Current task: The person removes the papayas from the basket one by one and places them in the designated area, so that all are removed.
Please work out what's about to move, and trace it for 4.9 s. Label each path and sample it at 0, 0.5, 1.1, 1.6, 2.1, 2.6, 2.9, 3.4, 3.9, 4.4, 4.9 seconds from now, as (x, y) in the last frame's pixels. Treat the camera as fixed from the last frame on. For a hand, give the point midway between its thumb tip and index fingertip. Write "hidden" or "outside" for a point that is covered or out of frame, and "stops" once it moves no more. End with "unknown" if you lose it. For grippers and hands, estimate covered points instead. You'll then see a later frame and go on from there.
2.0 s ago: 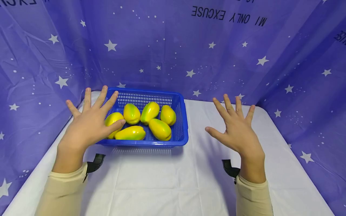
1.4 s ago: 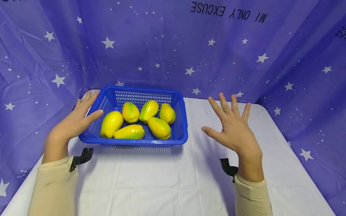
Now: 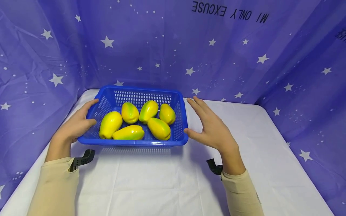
yellow papaya: (159, 129) (159, 129) (159, 129) (159, 129) (157, 130) (157, 129) (159, 127) (166, 119) (180, 110) (192, 108) (201, 107)
right hand: (186, 115) (175, 114) (154, 121) (150, 126) (147, 131) (151, 133) (153, 131) (160, 123) (175, 113) (188, 110) (196, 107)

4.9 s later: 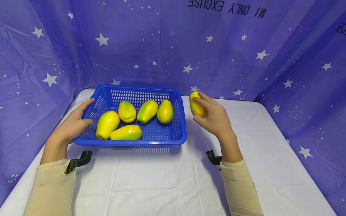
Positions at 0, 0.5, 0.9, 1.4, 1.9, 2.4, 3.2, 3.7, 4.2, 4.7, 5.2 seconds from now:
yellow papaya: (198, 105) (202, 107) (201, 110) (200, 112) (200, 115) (200, 116) stops
right hand: (193, 105) (196, 107) (197, 110) (195, 113) (195, 115) (195, 116) (196, 116) (199, 109) (196, 104) (189, 103) (175, 101)

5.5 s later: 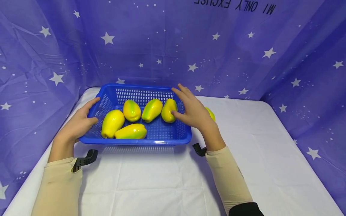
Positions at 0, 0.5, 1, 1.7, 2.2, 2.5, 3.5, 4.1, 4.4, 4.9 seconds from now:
yellow papaya: (170, 110) (170, 110) (170, 110) (168, 110) (167, 113) (166, 114) (167, 112) (170, 109) (173, 108) (180, 104)
right hand: (171, 100) (161, 104) (158, 109) (157, 112) unknown

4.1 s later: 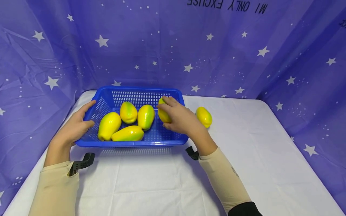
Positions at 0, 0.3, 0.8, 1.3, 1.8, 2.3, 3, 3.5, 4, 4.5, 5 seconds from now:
yellow papaya: (165, 110) (168, 108) (175, 105) (189, 98) (201, 96) (213, 96) (222, 102) (223, 111) (224, 116) (225, 118) (227, 117)
right hand: (159, 116) (162, 114) (168, 111) (182, 103) (194, 100) (208, 98) (218, 104) (219, 113) (220, 116) (220, 116) (221, 110)

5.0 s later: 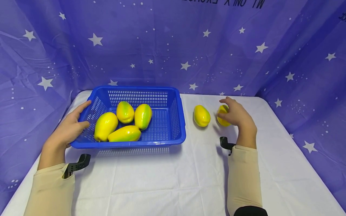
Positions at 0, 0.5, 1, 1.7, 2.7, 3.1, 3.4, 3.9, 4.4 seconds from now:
right hand: (219, 108) (213, 92) (187, 93) (158, 104) (142, 117) (140, 121) (138, 125) (141, 128) (144, 129)

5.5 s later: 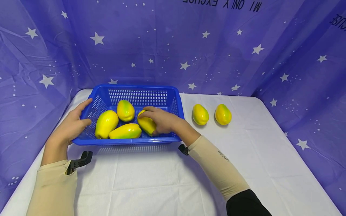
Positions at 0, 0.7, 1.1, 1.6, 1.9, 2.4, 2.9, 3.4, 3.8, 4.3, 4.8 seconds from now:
yellow papaya with green streak: (148, 122) (150, 118) (155, 113) (160, 112) (164, 110) (172, 103) (186, 96) (201, 91) (218, 91) (227, 93) (234, 96)
right hand: (144, 127) (147, 122) (152, 118) (157, 116) (160, 114) (170, 108) (185, 101) (201, 95) (217, 93) (226, 94) (231, 97)

